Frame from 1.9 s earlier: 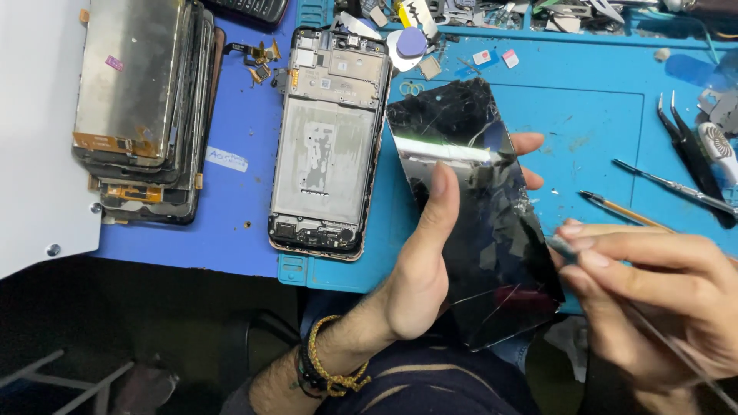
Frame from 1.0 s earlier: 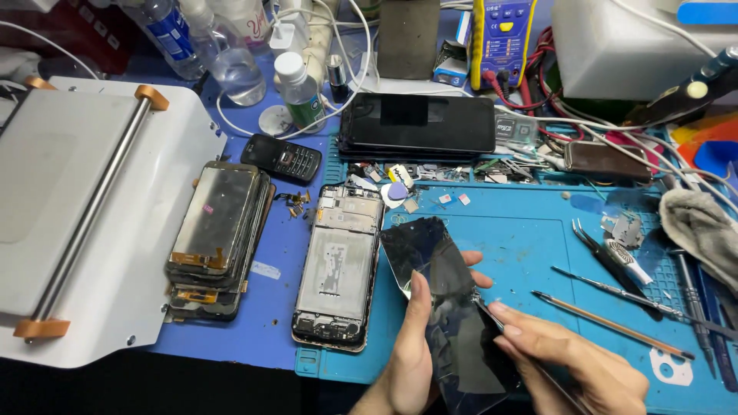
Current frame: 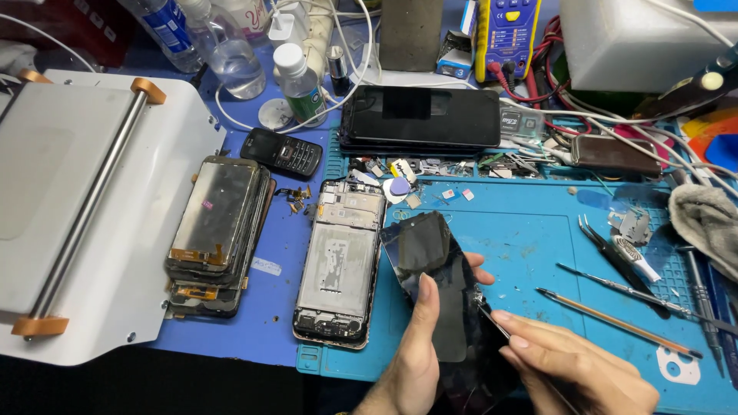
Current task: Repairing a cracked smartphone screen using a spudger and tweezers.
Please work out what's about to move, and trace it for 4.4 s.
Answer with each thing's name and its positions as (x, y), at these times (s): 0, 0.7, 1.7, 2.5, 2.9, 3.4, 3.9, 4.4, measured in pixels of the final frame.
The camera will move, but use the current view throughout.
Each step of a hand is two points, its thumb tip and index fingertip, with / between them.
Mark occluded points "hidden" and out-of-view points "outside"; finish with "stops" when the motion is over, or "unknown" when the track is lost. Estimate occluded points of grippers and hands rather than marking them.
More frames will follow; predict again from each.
flat-handled metal scalpel: (530, 362) (539, 357) (550, 362) (534, 364) (533, 363) (533, 361) (544, 367) (543, 367)
left hand: (417, 274)/(476, 263) (418, 272)/(477, 259) (416, 271)/(479, 260) (401, 261)/(484, 262) (388, 257)/(489, 261) stops
right hand: (502, 344)/(516, 334) (511, 332)/(527, 329) (518, 328)/(530, 326) (506, 346)/(521, 335) (502, 338)/(521, 337) (504, 334)/(522, 337) (514, 333)/(529, 335) (512, 335)/(530, 335)

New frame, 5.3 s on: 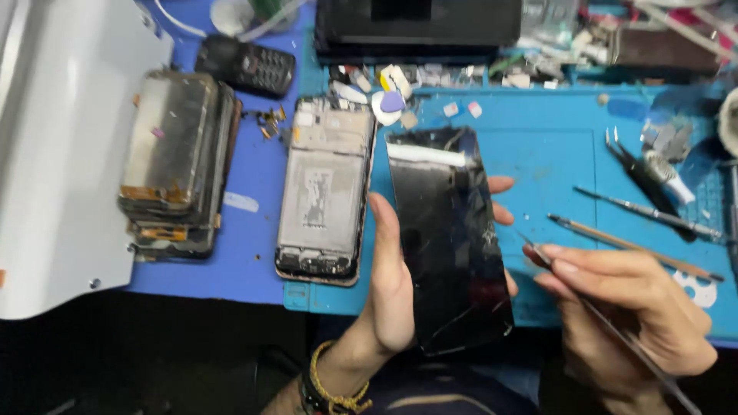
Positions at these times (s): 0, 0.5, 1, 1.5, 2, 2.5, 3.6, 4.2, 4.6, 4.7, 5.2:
flat-handled metal scalpel: (611, 326) (574, 326) (579, 329) (582, 335) (577, 328) (576, 327) (567, 319) (564, 323) (566, 320) (567, 318) (555, 319)
left hand: (362, 194)/(499, 190) (362, 187)/(490, 179) (374, 185)/(492, 185) (378, 191)/(490, 187) (386, 194)/(494, 193) (388, 194)/(495, 193) (417, 219)/(486, 196) (441, 239)/(483, 196) stops
right hand: (542, 265)/(566, 264) (518, 279)/(535, 275) (532, 295)/(538, 277) (526, 294)/(544, 282) (527, 282)/(541, 276) (526, 306)/(541, 276) (520, 278)/(547, 271) (514, 282)/(537, 274) (518, 276)/(543, 273) (518, 279)/(544, 275) (510, 273)/(532, 268)

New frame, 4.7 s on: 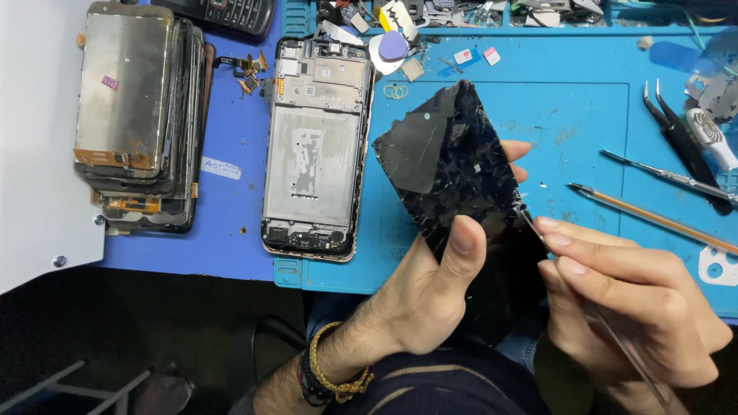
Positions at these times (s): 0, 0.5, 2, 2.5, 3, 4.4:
cracked black phone screen: (468, 213) (469, 213) (481, 214) (453, 216) (452, 230) (452, 225)
flat-handled metal scalpel: (594, 309) (582, 311) (604, 312) (640, 284) (612, 301) (710, 237)
left hand: (462, 227)/(506, 159) (468, 230)/(509, 161) (462, 233)/(518, 160) (353, 138)/(515, 131) (347, 150)/(516, 140) (311, 166)/(527, 132)
right hand: (537, 258)/(573, 258) (529, 251)/(562, 253) (546, 229)/(583, 247) (566, 228)/(586, 220) (539, 261)/(550, 223) (671, 253)/(692, 218)

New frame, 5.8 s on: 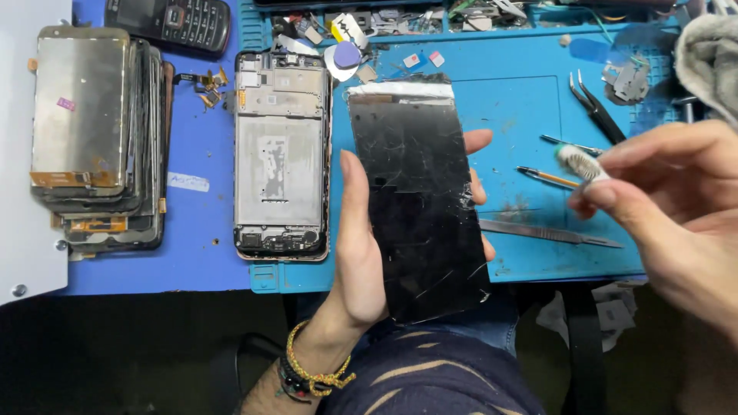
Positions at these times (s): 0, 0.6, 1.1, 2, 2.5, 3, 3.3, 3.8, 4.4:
cracked black phone screen: (420, 198) (424, 206) (426, 206) (428, 208) (431, 199) (423, 197) (428, 216) (411, 202) (379, 199)
small white brush: (585, 166) (540, 152) (541, 141) (473, 227) (478, 197) (485, 181) (464, 237) (631, 124) (673, 127)
left hand: (334, 146)/(478, 141) (346, 163)/(476, 147) (347, 153)/(480, 156) (348, 147)/(479, 155) (348, 151)/(476, 153) (347, 156)/(476, 150) (348, 157)/(476, 149) (328, 156)/(468, 151) (293, 166)/(419, 140)
right hand: (606, 176)/(617, 154) (556, 150)/(547, 147) (566, 149)/(555, 141) (513, 180)/(494, 181) (505, 192)/(489, 192) (516, 179)/(498, 176) (508, 178)/(494, 178) (667, 131)/(648, 125) (610, 204)/(626, 168)

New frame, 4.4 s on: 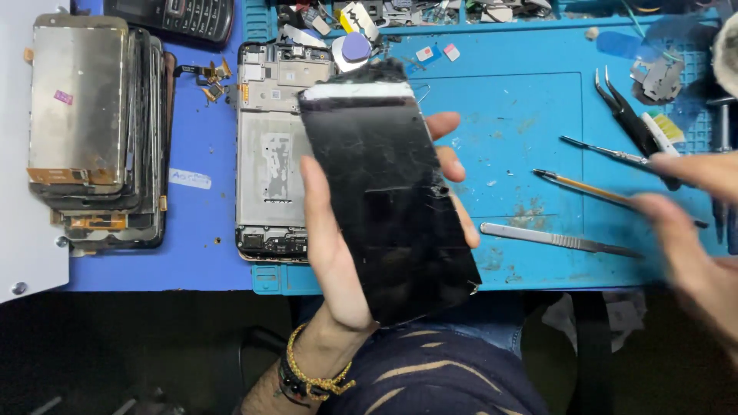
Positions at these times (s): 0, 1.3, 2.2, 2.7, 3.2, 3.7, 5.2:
cracked black phone screen: (390, 194) (384, 214) (374, 211) (309, 258) (311, 262) (330, 258) (356, 266)
flat-handled metal scalpel: (559, 240) (646, 206) (716, 192) stops
gray cloth: (726, 55) (726, 55) (728, 62) (644, 137) (638, 264) (633, 361) (425, 179)
orange pen-like tool: (617, 197) (641, 166) (688, 146) stops
thin metal spudger: (623, 156) (661, 159) (696, 145) stops
left hand: (297, 154)/(436, 130) (271, 159)/(436, 115) (281, 171)/(426, 124) (190, 259)/(381, 188) (202, 255)/(390, 196) (235, 237)/(395, 189) (266, 256)/(386, 204)
right hand: (634, 206)/(657, 168) (657, 216)/(689, 177) outside (686, 144)/(696, 91) (600, 215)/(568, 215) (634, 271)/(621, 259) (488, 225)/(452, 201)

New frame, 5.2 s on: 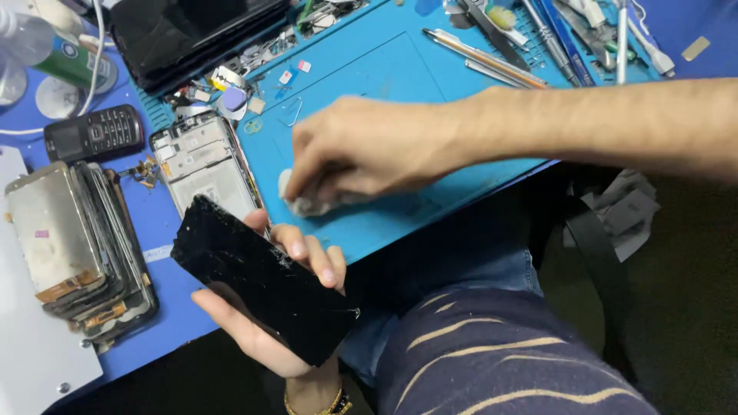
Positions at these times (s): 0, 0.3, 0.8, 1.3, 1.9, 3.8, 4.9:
cracked black phone screen: (265, 280) (266, 282) (259, 277) (264, 273) (250, 196) (257, 229) (282, 215)
flat-handled metal scalpel: (502, 76) (502, 76) (502, 76) (502, 76) (502, 76) (502, 76) (497, 119)
gray cloth: (323, 194) (627, 195) (605, 171) (585, 161) outside (523, 8) (523, 8)
left hand: (188, 302)/(262, 223) (185, 299)/(263, 221) (183, 293)/(260, 216) (184, 291)/(276, 202) (145, 204)/(277, 118) (154, 228)/(275, 152) (201, 216)/(319, 144)
right hand: (344, 202)/(311, 198) (593, 170)/(540, 171) (582, 170)/(548, 160) (557, 164)/(515, 151) (569, 27)/(548, 2) (457, 363)/(439, 356) (485, 131)/(487, 111)

